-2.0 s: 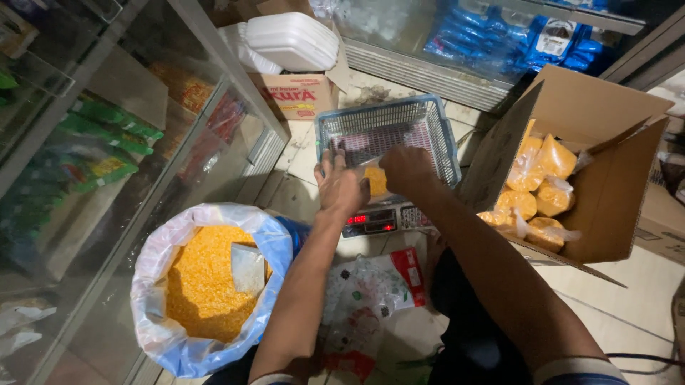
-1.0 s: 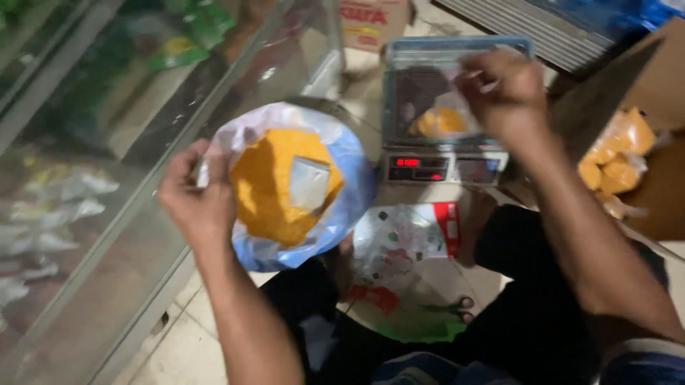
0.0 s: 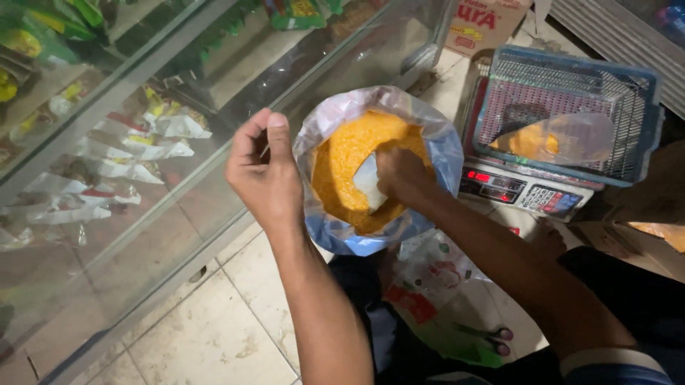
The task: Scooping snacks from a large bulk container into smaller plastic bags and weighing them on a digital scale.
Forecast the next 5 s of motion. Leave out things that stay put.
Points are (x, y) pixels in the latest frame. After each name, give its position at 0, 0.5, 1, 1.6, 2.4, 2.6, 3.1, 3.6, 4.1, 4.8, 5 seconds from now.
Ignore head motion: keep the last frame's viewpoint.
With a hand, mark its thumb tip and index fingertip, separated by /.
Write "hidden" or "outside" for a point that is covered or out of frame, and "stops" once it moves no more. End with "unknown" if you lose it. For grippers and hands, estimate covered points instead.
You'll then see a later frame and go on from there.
metal scoop: (369, 180) (355, 175) (361, 170) (640, 102) (634, 123) (634, 122) (632, 120) (642, 111) (568, 104) (362, 155) (365, 172)
left hand: (275, 119)/(270, 114) (273, 118)/(266, 111) (273, 119)/(265, 115) (303, 129)/(298, 124) (312, 128)/(311, 125) (313, 126)/(311, 124) (313, 127)/(312, 124) (309, 126)/(306, 123) (302, 126)/(298, 121) (280, 119)/(274, 114) (279, 118)/(273, 114)
right hand: (383, 177)/(388, 170) (385, 176)/(388, 156) (395, 175)/(398, 167) (679, 122)/outside (677, 137)/outside (678, 134)/outside (684, 121)/outside outside (601, 123)/(619, 125) (384, 156)/(387, 149) (388, 170)/(389, 168)

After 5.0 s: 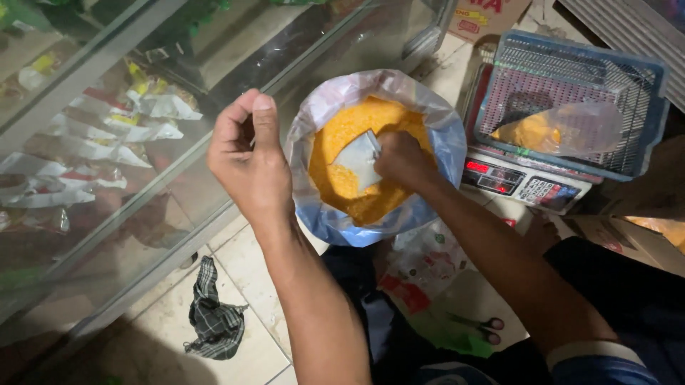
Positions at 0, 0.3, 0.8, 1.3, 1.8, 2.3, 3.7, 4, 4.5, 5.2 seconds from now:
metal scoop: (358, 161) (362, 161) (358, 163) (376, 148) (655, 89) (637, 129) (636, 124) (631, 118) (636, 107) (452, 125)
left hand: (263, 98)/(257, 93) (263, 101)/(258, 96) (268, 100)/(260, 94) (271, 98)/(265, 94) (285, 109)/(283, 106) (295, 111)/(295, 108) (291, 109)/(292, 107) (293, 110)/(294, 108) (293, 112)/(293, 108) (320, 112)/(317, 104)
right hand: (381, 160)/(382, 158) (395, 161)/(395, 151) (385, 175)/(390, 168) (416, 153)/(418, 147) outside (678, 146)/outside outside (675, 136)/outside (684, 110)/outside (503, 133)/(510, 118)

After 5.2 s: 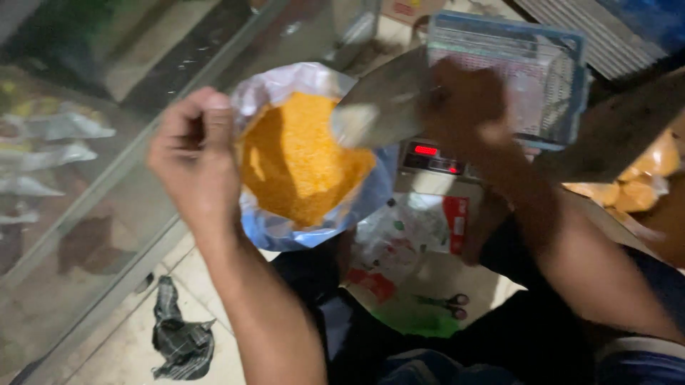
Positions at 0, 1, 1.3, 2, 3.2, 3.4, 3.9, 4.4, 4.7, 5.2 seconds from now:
metal scoop: (380, 104) (307, 169) (301, 162) (325, 133) (555, 83) stops
left hand: (218, 105)/(215, 97) (213, 107)/(195, 98) (211, 106)/(202, 103) (216, 111)/(205, 104) (234, 118)/(219, 112) stops
right hand: (430, 107)/(434, 90) (331, 164)/(335, 151) (323, 166)/(337, 145) (367, 137)/(367, 134) (599, 105)/(611, 75) (585, 104)/(611, 73) (600, 99)/(618, 64) (600, 97)/(614, 66) (595, 98)/(609, 64) (606, 96)/(611, 74)

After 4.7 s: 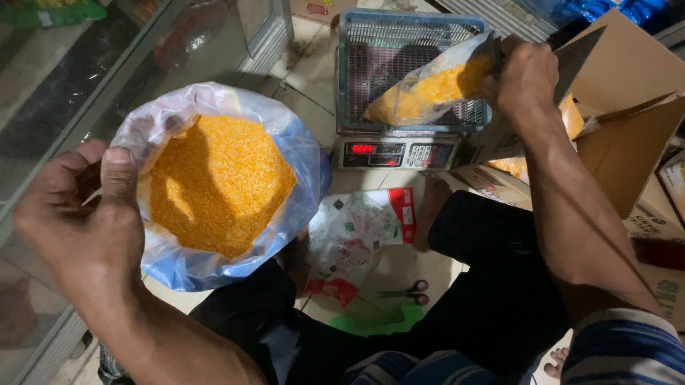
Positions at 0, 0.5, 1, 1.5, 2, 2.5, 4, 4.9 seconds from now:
metal scoop: (457, 73) (458, 75) (458, 69) (452, 63) (437, 61) (215, 154) (258, 133) (462, 76)
left hand: (121, 153)/(100, 153) (119, 153)/(97, 151) (120, 155)/(97, 154) (120, 152)/(97, 150) (125, 152)/(107, 145) (87, 159)/(67, 151) (97, 156)/(78, 152) (119, 153)/(100, 146)
right hand: (495, 86)/(501, 53) (503, 83)/(504, 63) (490, 73)/(499, 44) (487, 66)/(491, 48) (460, 72)/(466, 65) (240, 149)/(234, 126) (302, 136)/(304, 116) (491, 92)/(509, 68)

